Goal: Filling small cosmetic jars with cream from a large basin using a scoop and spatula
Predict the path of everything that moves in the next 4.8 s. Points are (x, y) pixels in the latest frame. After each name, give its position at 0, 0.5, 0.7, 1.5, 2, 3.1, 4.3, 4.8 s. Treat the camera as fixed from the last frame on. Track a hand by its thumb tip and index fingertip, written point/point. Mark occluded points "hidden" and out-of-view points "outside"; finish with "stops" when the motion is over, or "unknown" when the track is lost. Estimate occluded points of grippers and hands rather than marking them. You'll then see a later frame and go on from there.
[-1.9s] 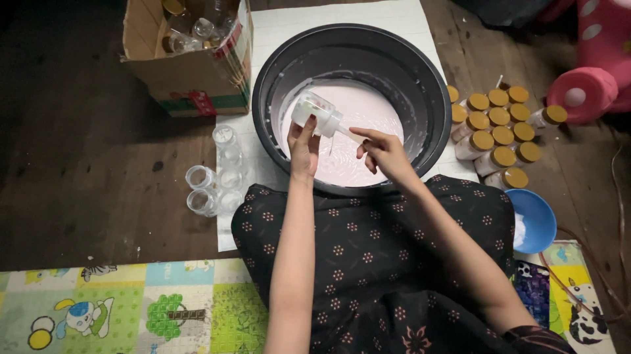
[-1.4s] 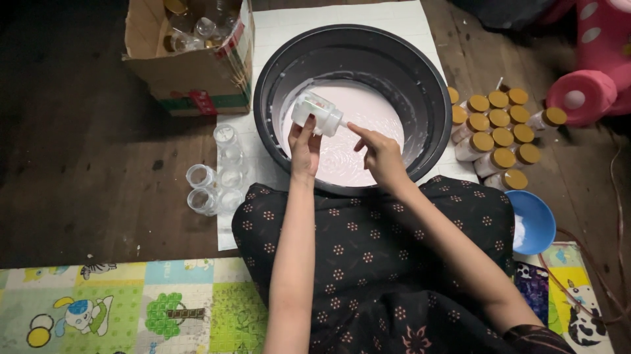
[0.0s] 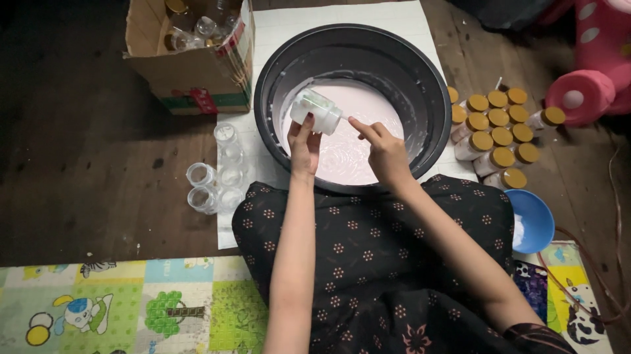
green-tipped spatula with clear handle: (343, 118) (344, 119) (344, 117) (346, 121) (348, 129) (349, 120) (347, 132) (349, 117)
right hand: (376, 136)/(350, 118) (376, 139)/(354, 117) (377, 135)/(350, 118) (374, 139)/(352, 121) (369, 143)/(356, 124) (376, 141)/(355, 121) (366, 144)/(353, 128) (377, 135)/(354, 117)

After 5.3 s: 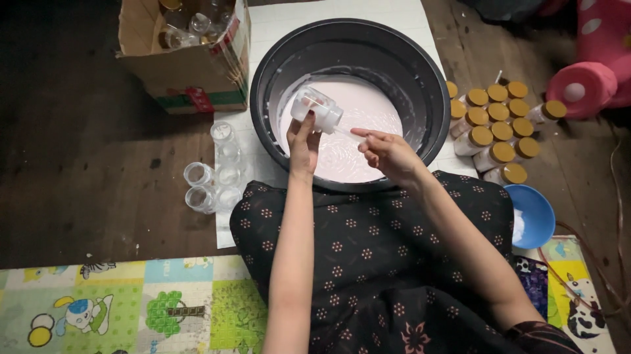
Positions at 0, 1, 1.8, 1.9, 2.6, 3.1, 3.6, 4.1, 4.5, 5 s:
green-tipped spatula with clear handle: (345, 133) (343, 121) (345, 120) (346, 120) (348, 119) (350, 137) (353, 123) (350, 133) (347, 127) (350, 125)
right hand: (368, 137)/(356, 129) (360, 138)/(356, 127) (365, 138)/(356, 125) (367, 133)/(355, 126) (369, 130)/(359, 126) (355, 152)/(355, 135) (370, 132)/(364, 128) (359, 147)/(359, 131) (362, 138)/(358, 132) (356, 141)/(361, 126)

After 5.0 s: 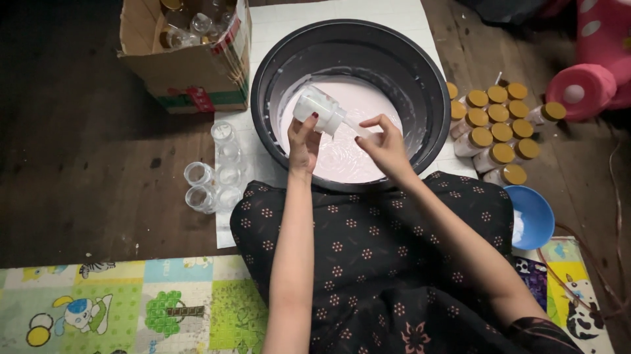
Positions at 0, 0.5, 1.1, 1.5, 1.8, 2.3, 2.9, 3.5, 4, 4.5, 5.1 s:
small clear plastic jar: (319, 109) (317, 116) (319, 116) (309, 114) stops
green-tipped spatula with clear handle: (351, 124) (343, 141) (345, 131) (346, 142) (370, 149) (391, 155) (387, 165) (388, 165) (360, 145) (344, 128) (345, 141)
left hand: (318, 115)/(311, 104) (320, 111)/(312, 99) (322, 111)/(310, 96) (306, 109)/(304, 96) (299, 106)/(295, 98) (301, 108)/(296, 100) (301, 108)/(296, 101) (300, 110)/(296, 104) (301, 108)/(299, 102) (304, 107)/(305, 102) (299, 105)/(301, 99)
right hand: (357, 140)/(361, 124) (349, 155)/(349, 141) (359, 144)/(356, 135) (360, 160)/(360, 145) (385, 168)/(385, 156) (410, 177)/(407, 164) (406, 184)/(400, 173) (409, 182)/(401, 171) (386, 162)/(378, 156) (375, 142)/(355, 135) (373, 163)/(358, 151)

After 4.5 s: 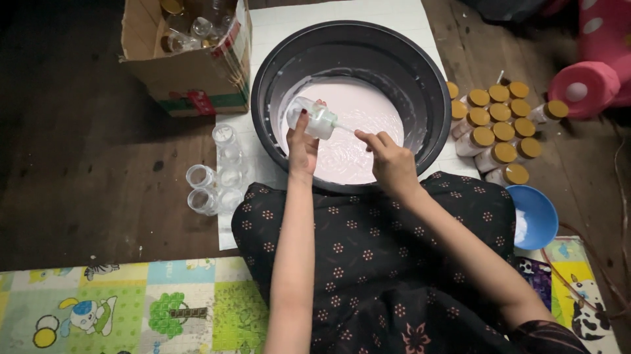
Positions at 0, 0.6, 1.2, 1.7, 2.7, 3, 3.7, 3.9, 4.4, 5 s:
green-tipped spatula with clear handle: (344, 128) (345, 141) (373, 151) (384, 165) (385, 172) (384, 167) (358, 132) (355, 131) (352, 145) (385, 166)
left hand: (305, 108)/(306, 103) (299, 105)/(301, 100) (292, 108)/(299, 101) (292, 109)/(296, 101) (293, 106)/(295, 102) (291, 108)/(295, 102) (297, 106)/(298, 104) stops
right hand: (376, 142)/(355, 135) (374, 163)/(359, 151) (398, 171)/(388, 156) (407, 181)/(397, 170) (409, 190)/(399, 179) (406, 184)/(397, 173) (383, 157)/(369, 149) (378, 154)/(366, 146) (377, 162)/(364, 153) (412, 180)/(400, 169)

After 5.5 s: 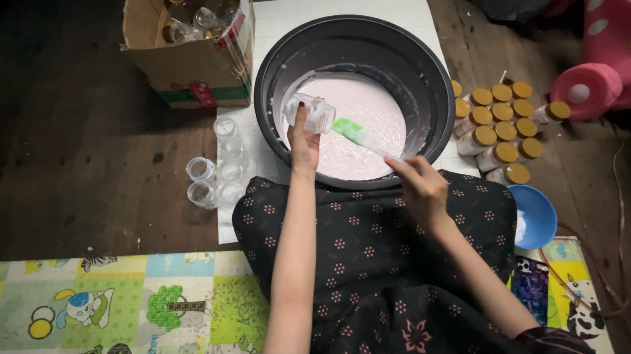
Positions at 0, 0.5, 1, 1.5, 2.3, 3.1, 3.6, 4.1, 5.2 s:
green-tipped spatula with clear handle: (369, 145) (352, 131) (347, 140) (379, 136) (392, 168) (352, 118) (358, 142) (384, 167) (325, 127)
right hand: (398, 165)/(384, 158) (381, 144)/(366, 132) (381, 164)/(362, 153) (397, 174)/(390, 153) (419, 190)/(408, 178) (389, 135)/(366, 123) (387, 159)/(374, 149) (414, 189)/(396, 170) (351, 133)/(327, 131)

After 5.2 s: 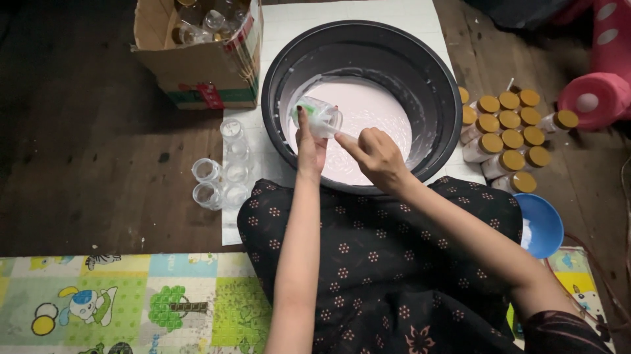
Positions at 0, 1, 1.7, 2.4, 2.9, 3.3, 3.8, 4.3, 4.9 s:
small clear plastic jar: (317, 116) (321, 120) (336, 112) (337, 117) (328, 111) (316, 112) (314, 111) (315, 112) (319, 113)
green-tipped spatula with clear handle: (331, 129) (347, 142) (363, 133) (364, 141) (375, 142) (400, 168) (404, 165) (371, 144) (351, 119)
left hand: (297, 106)/(315, 104) (313, 112)/(321, 100) (326, 113)/(322, 100) (329, 117)/(325, 100) (308, 109)/(317, 99) (294, 109)/(303, 104) (290, 111)/(302, 106) (291, 110)/(305, 106) (293, 108)/(309, 106)
right hand: (358, 135)/(334, 133) (364, 150)/(358, 143) (381, 142)/(375, 145) (386, 149)/(374, 145) (405, 154)/(392, 148) (426, 189)/(413, 171) (426, 187)/(416, 173) (401, 164)/(387, 151) (389, 129)/(369, 121)

